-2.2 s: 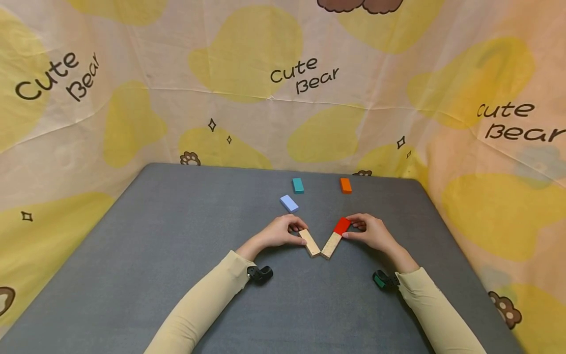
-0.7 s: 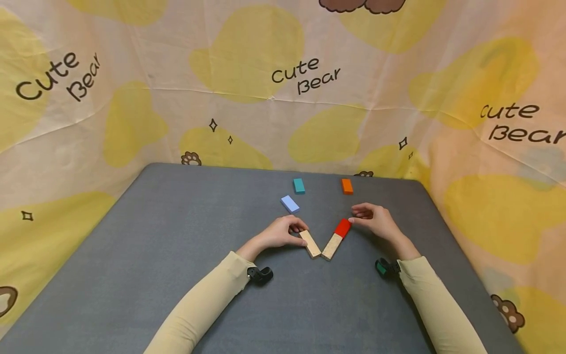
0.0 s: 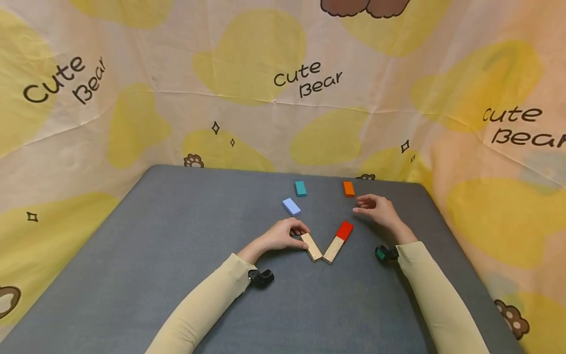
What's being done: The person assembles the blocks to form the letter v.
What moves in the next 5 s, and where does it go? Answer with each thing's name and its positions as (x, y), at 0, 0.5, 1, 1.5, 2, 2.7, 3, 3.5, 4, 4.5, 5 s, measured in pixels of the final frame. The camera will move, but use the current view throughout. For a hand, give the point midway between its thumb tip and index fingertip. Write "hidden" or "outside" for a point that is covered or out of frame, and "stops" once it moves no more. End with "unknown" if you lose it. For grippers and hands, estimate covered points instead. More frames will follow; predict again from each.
right hand: (353, 205) (352, 197) (350, 192) (349, 189) (346, 188) (346, 189) (346, 189) (348, 193) (350, 192) stops

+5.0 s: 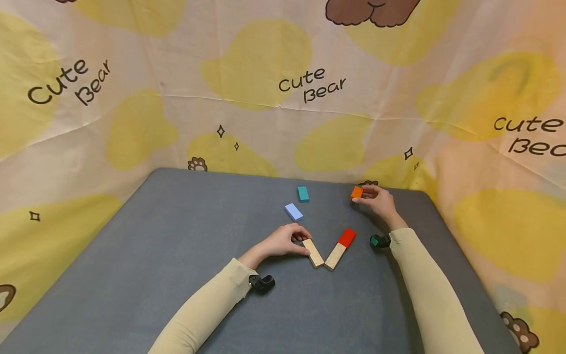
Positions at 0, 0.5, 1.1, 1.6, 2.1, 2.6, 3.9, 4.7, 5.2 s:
orange block: (356, 194) (360, 196) (365, 200) (368, 202) (369, 205) (371, 207) (367, 213) (363, 216) (360, 218)
right hand: (356, 194) (358, 196) (364, 200) (367, 203) unknown

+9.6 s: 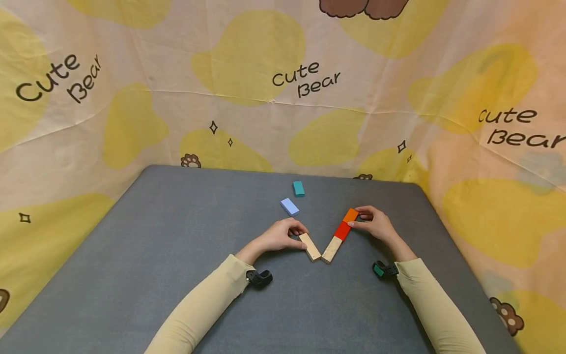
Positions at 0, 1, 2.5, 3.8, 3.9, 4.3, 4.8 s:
left hand: (304, 241) (298, 227) (285, 207) (285, 209) (286, 208) stops

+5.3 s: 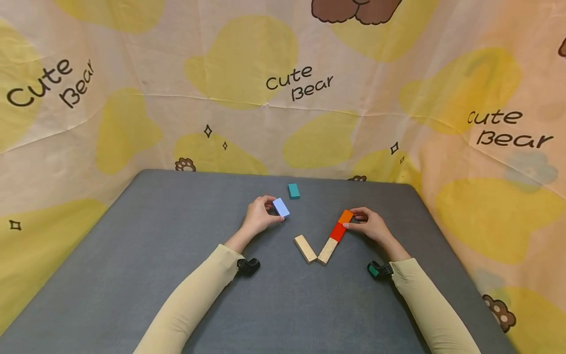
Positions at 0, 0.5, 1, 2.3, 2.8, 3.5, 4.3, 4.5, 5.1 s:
light blue block: (281, 207) (282, 210) (285, 212) (292, 219) (293, 221) (293, 225) stops
left hand: (276, 209) (276, 212) (280, 214) (287, 222) (287, 223) (289, 227) stops

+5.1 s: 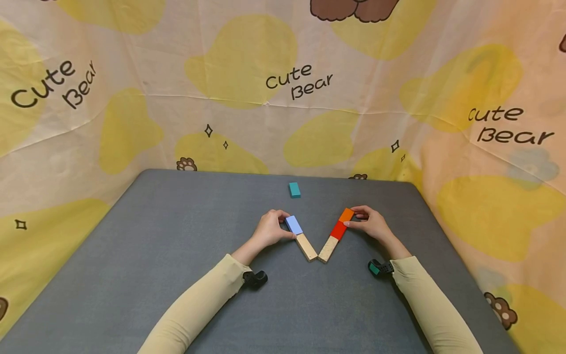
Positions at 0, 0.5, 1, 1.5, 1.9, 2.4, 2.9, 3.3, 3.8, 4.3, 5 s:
left hand: (290, 228) (290, 229) (290, 229) (290, 228) (290, 228) (290, 228) (291, 227) (289, 224) (286, 209) (285, 199) (286, 191)

